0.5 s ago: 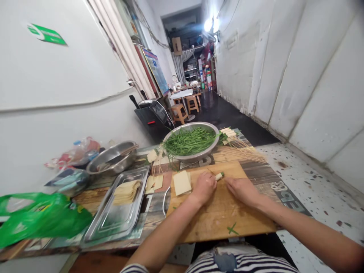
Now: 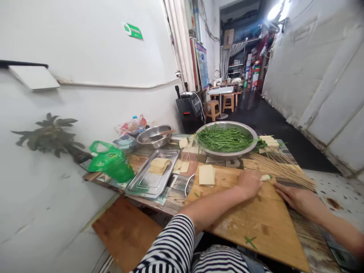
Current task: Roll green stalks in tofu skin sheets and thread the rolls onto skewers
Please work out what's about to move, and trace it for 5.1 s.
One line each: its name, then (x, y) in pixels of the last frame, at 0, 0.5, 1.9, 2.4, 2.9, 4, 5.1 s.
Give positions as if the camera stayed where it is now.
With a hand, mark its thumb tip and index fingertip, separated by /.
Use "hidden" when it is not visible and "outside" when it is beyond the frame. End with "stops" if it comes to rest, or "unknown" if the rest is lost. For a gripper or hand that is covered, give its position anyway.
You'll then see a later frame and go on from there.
tofu skin sheet: (206, 175) (206, 175) (219, 164) (227, 203) (232, 203) stops
left hand: (264, 184)/(262, 182) (218, 198)/(220, 199) (198, 207)/(204, 202) (227, 229)/(228, 208) (225, 220)/(227, 204) (214, 170)/(223, 164) (217, 134)/(217, 133)

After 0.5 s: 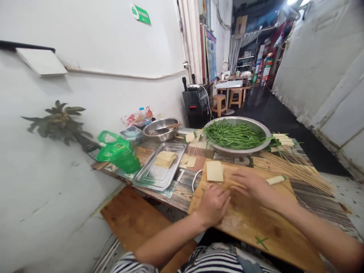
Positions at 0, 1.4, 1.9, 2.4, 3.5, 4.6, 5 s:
tofu skin sheet: (214, 171) (229, 161) (237, 201) (242, 201) stops
left hand: (229, 196)/(230, 197) (206, 203)/(213, 199) (236, 227)/(238, 206) (234, 217)/(236, 202) (224, 166)/(234, 161) (228, 129)/(228, 128) (235, 124)/(234, 128)
right hand: (233, 183)/(229, 182) (236, 157)/(234, 159) (248, 156)/(243, 157) (226, 137)/(232, 139) (236, 132)/(239, 134) (238, 128)/(239, 130) (241, 123)/(242, 126)

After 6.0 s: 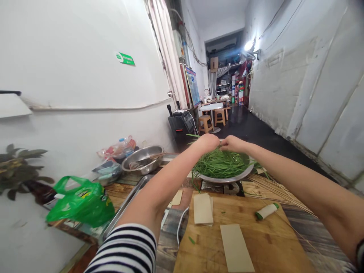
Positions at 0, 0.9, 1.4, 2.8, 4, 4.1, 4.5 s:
small bunch of green stalks: (220, 146) (220, 151) (223, 149) (221, 175) (226, 222) (227, 227) (226, 240)
left hand: (216, 144)/(214, 147) (219, 150)/(222, 150) (225, 150)/(227, 150) (224, 161)/(229, 167) (242, 214)/(237, 194) (243, 221)/(238, 201) (244, 236)/(250, 225)
right hand: (220, 149)/(227, 150) (216, 147)/(223, 148) (218, 144)/(224, 144) (234, 151)/(231, 151) (233, 223)/(226, 208) (234, 231)/(228, 223) (233, 238)/(231, 239)

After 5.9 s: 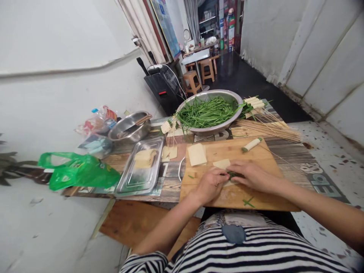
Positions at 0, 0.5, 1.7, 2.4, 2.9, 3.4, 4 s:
left hand: (228, 178)/(232, 181) (226, 184)/(228, 185) (226, 179)/(230, 178) (225, 176)/(230, 177) (227, 180)/(227, 176) (225, 178)/(224, 178) (225, 175)/(223, 179)
right hand: (231, 178)/(226, 175) (234, 178)/(234, 183) (230, 174)/(231, 181) (239, 184)/(224, 180) (231, 179)/(226, 177) (226, 177)/(232, 179) (230, 177)/(228, 177)

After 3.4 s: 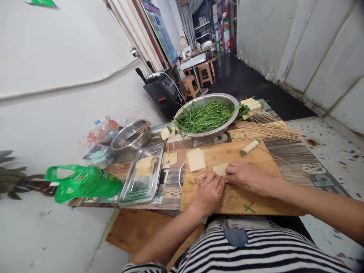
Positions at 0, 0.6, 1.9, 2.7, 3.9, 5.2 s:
bamboo skewer: (268, 154) (268, 154) (268, 154) (268, 154) (268, 154) (260, 148)
tofu skin sheet: (221, 171) (222, 171) (220, 170) (222, 169) (221, 169) (223, 162)
left hand: (225, 183)/(225, 183) (225, 179)/(223, 184) (225, 180)/(222, 179) (224, 179)/(222, 180) (221, 172)/(220, 175) (221, 166)/(218, 168)
right hand: (226, 181)/(232, 183) (230, 182)/(228, 181) (226, 179)/(230, 181) (228, 177)/(230, 180) (222, 169)/(227, 173) (263, 150)/(264, 147)

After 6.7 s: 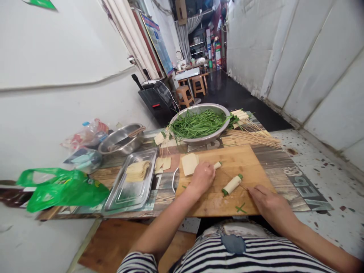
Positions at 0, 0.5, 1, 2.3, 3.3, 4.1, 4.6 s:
tofu skin roll with green stalks: (232, 185) (232, 184) (226, 180) (239, 151) (231, 156) stops
bamboo skewer: (242, 187) (241, 186) (236, 182) (247, 156) (250, 158) hidden hidden
tofu skin sheet: (216, 166) (217, 166) (216, 166) (234, 149) (233, 151) hidden hidden
small bunch of green stalks: (221, 163) (221, 164) (221, 163) hidden (225, 157) stops
tofu skin sheet: (189, 164) (189, 164) (189, 164) (189, 164) (189, 164) (207, 144) (218, 185)
left hand: (214, 170)/(212, 172) (214, 170)/(213, 173) (214, 169)/(214, 173) (235, 156)/(232, 154) (193, 187)/(194, 200) (193, 188)/(197, 190) (219, 207)/(218, 191)
right hand: (258, 194)/(249, 192) (254, 192)/(249, 194) (248, 188)/(243, 190) (251, 158)/(251, 162) (194, 172)/(194, 175) (207, 145)/(207, 147) unknown

